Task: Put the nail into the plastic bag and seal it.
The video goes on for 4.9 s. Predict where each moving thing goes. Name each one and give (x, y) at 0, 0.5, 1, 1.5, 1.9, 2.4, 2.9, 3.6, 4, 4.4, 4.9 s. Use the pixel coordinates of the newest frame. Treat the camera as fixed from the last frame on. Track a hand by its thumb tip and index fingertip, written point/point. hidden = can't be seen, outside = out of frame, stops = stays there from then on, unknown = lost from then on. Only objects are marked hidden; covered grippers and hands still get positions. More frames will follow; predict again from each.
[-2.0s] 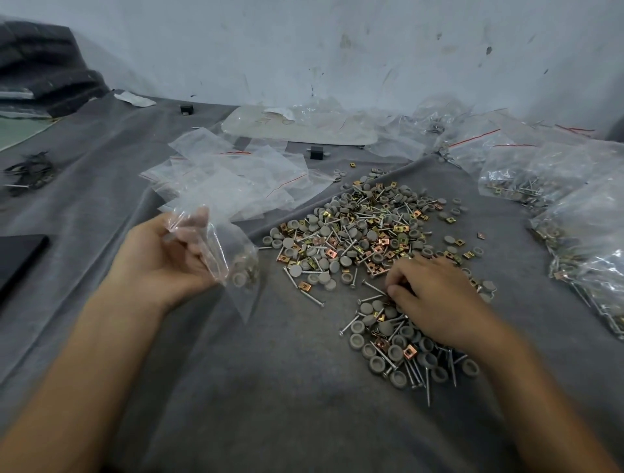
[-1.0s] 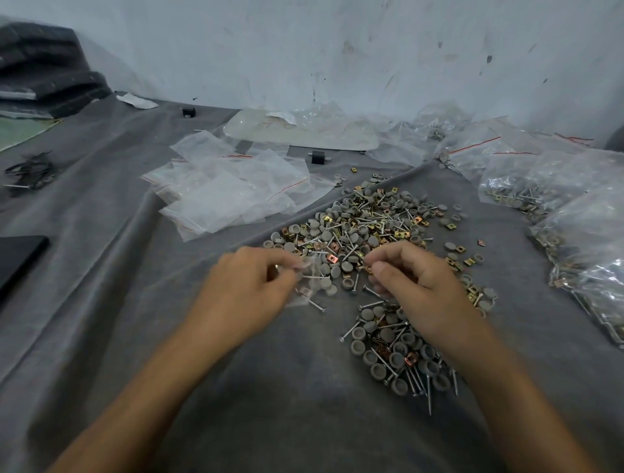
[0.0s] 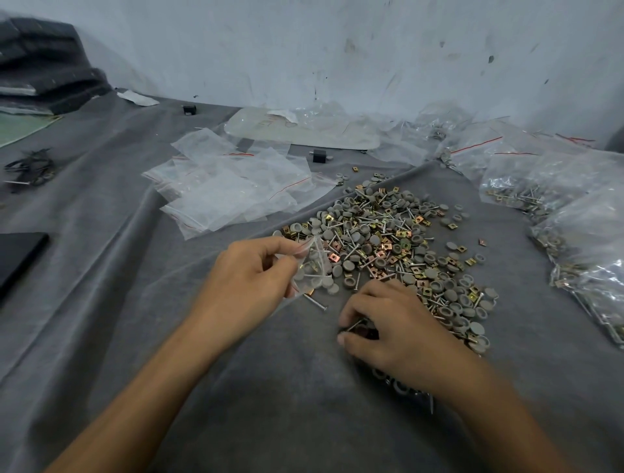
small clear zip bag: (308, 268) (314, 277) (319, 277) (318, 275) (319, 274) (319, 276) (316, 274) (323, 286) stops
silver nail: (352, 328) (355, 273) (330, 275) hidden hidden hidden hidden hidden hidden hidden hidden
silver nail: hidden hidden hidden hidden hidden hidden (366, 280) (344, 276) (336, 278) (330, 277) hidden
left hand: (292, 255)/(313, 255) (301, 262)/(316, 262) (305, 263)/(320, 263) (305, 261)/(320, 259) (303, 259)/(318, 256) (302, 265)/(319, 257) (301, 260)/(319, 254) (312, 272)/(328, 267) (311, 272)/(329, 268) stops
right hand: (334, 335)/(341, 327) (361, 273)/(355, 272) (364, 271)/(346, 263) (362, 288)/(363, 278) (352, 291)/(355, 294) (353, 304)/(352, 304) (367, 281)/(362, 289) (360, 272)/(349, 271) (349, 280)/(338, 273) (351, 279)/(337, 268) (361, 280)/(344, 266)

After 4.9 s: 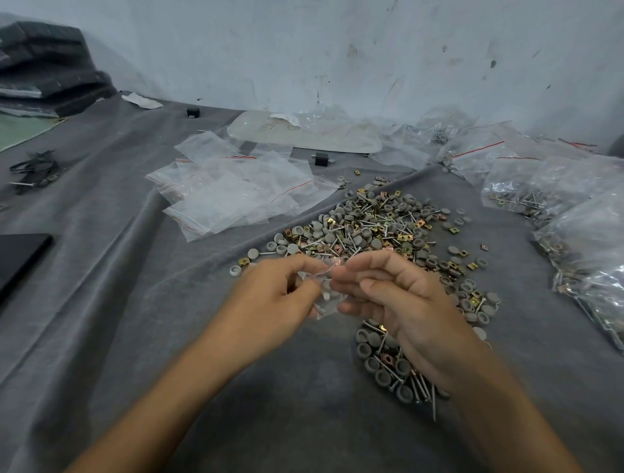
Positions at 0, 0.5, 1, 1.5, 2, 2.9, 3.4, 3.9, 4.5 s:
small clear zip bag: (326, 291) (315, 270) (322, 276) (332, 295) (331, 286) (329, 282) (333, 285) stops
left hand: (315, 278)/(336, 273) (299, 261)/(316, 252) (306, 264)/(324, 258) (327, 282)/(349, 280) (318, 273)/(338, 273) (314, 269)/(332, 268) (319, 275)/(337, 273) (319, 275)/(336, 270) (322, 274)/(346, 270)
right hand: (363, 283)/(346, 270) (360, 315)/(364, 316) (366, 291)/(366, 299) (349, 282)/(356, 279) (386, 314)/(385, 331) (387, 347)/(391, 339) (398, 291)/(409, 287) (368, 293)/(366, 288) (379, 337)/(381, 328)

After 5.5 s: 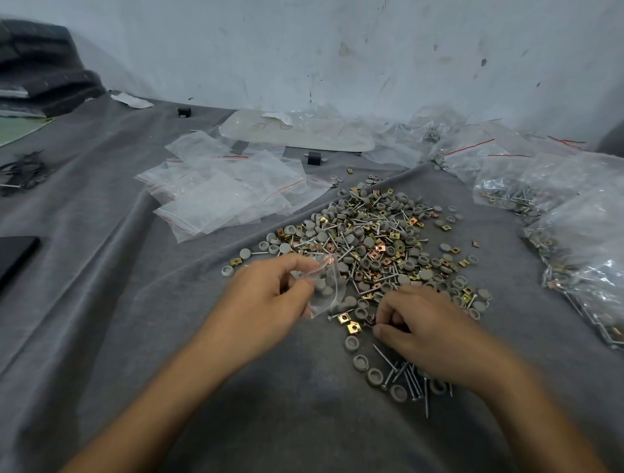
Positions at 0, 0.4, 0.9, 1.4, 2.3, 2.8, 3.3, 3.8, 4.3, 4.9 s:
small clear zip bag: (326, 286) (327, 288) (331, 298) (329, 288) (328, 310) (330, 312) (328, 313) (332, 317) (333, 284) (326, 314)
left hand: (311, 274)/(329, 274) (316, 276)/(332, 277) (328, 284)/(345, 278) (337, 287)/(337, 264) (338, 276)/(340, 285) (340, 282)/(346, 281) (341, 284)/(349, 280) (343, 283)/(347, 288) (312, 251)/(315, 256) (334, 295)/(333, 288)
right hand: (370, 326)/(382, 330) (368, 290)/(368, 292) (362, 309)/(324, 297) (348, 282)/(358, 287) (348, 294)/(347, 284) (352, 291)/(355, 292) (353, 292)/(352, 287) (348, 291)/(349, 296) (385, 271)/(379, 267) (340, 298)/(337, 301)

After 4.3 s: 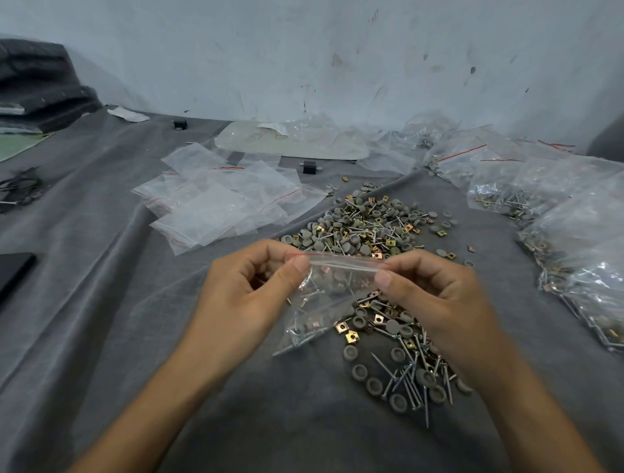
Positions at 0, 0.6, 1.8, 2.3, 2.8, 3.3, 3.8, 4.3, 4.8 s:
small clear zip bag: (327, 297) (322, 327) (322, 318) (322, 314) (343, 292) (396, 239) outside (598, 228) (598, 228)
left hand: (307, 262)/(310, 267) (330, 305)/(329, 298) (302, 295)/(301, 291) (296, 294)/(292, 287) (330, 332)/(334, 314) (297, 296)/(297, 272) (291, 287)/(296, 282) (223, 253)/(223, 229) (212, 250)/(210, 255)
right hand: (380, 281)/(374, 276) (336, 308)/(334, 311) (372, 289)/(367, 292) (379, 279)/(376, 284) (392, 266)/(378, 263) (376, 272)/(376, 285) (554, 260)/(551, 260) (440, 260)/(430, 255) (362, 289)/(351, 286)

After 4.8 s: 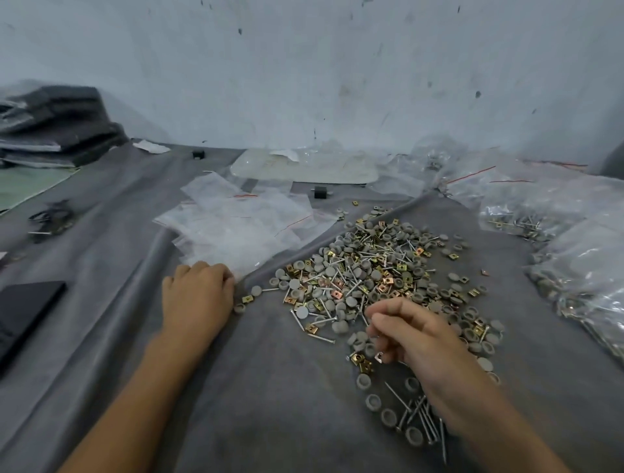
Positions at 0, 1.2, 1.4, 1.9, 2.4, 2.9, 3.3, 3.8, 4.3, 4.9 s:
small clear zip bag: (232, 250) (321, 294) (316, 291) (331, 303) (333, 304) (297, 291) (270, 300) (275, 294) (289, 291) (317, 310)
left hand: (227, 277)/(226, 281) (347, 351)/(342, 338) (351, 363)/(336, 348) (319, 305)/(308, 315) (338, 336)/(327, 323) (304, 315)/(330, 293) (279, 301)/(299, 292) (299, 307)/(305, 277) (303, 298)/(310, 287) (314, 307)/(325, 296)
right hand: (373, 317)/(362, 314) (344, 330)/(325, 312) (344, 330)/(325, 325) (345, 326)/(338, 335) (354, 329)/(368, 350) (333, 342)/(330, 292) (410, 304)/(398, 283) (378, 325)/(370, 318) (381, 314)/(378, 316) (356, 320)/(352, 293)

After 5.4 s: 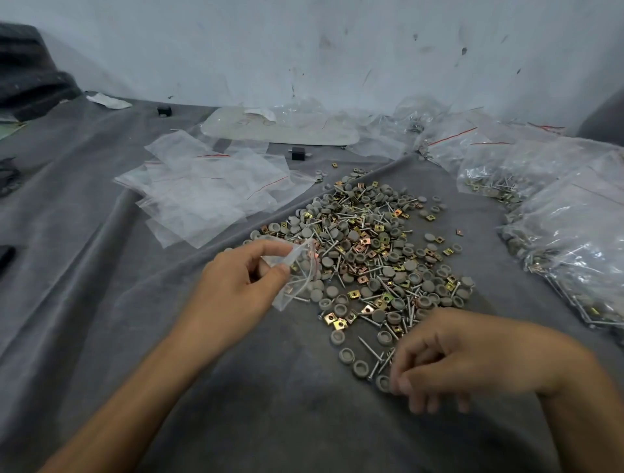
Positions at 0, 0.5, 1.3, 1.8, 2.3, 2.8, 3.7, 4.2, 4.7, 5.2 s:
silver nail: hidden hidden hidden hidden (361, 310) (338, 283) (248, 370) (298, 295) (310, 276) hidden
left hand: (287, 261)/(304, 248) (286, 260)/(296, 255) (289, 267)/(300, 262) (296, 272)/(304, 264) (291, 265)/(303, 247) (295, 273)/(304, 263) (291, 263)/(300, 255) (285, 263)/(295, 254) (296, 271)/(304, 262) (289, 266)/(299, 256)
right hand: (398, 381)/(394, 390) (374, 299)/(357, 296) (354, 286)/(357, 293) (336, 280)/(318, 256) (357, 327)/(370, 326) (345, 283)/(345, 288) (262, 374)/(260, 320) (298, 304)/(301, 311) (334, 270)/(325, 253) (350, 303)/(344, 286)

